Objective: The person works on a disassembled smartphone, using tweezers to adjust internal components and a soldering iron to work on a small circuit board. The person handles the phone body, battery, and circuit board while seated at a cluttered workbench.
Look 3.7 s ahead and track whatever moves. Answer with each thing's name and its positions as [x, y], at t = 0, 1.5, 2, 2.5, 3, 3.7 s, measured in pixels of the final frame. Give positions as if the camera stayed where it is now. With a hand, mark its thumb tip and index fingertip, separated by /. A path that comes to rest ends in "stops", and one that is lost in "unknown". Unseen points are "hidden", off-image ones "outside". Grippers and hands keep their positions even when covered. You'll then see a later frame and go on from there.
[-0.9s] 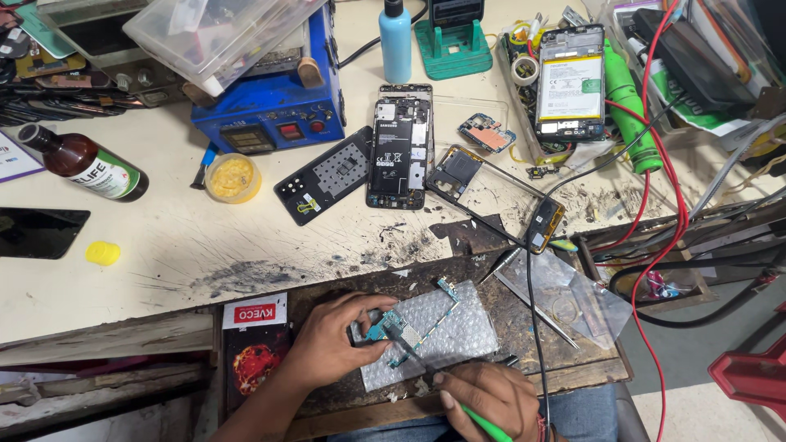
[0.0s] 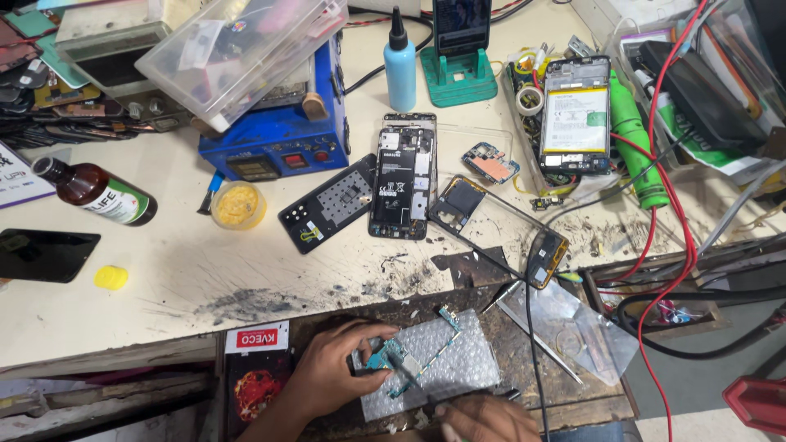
green-handled soldering iron: [450, 419] [453, 416] outside outside stops
small teal circuit board: [393, 356] [393, 354] [390, 371] stops
left hand: [388, 379]/[393, 329] [390, 378]/[396, 329] [389, 393]/[398, 342] stops
right hand: [443, 418]/[445, 406] [440, 423]/[445, 409] [460, 440]/[457, 433] outside/[463, 436] stops

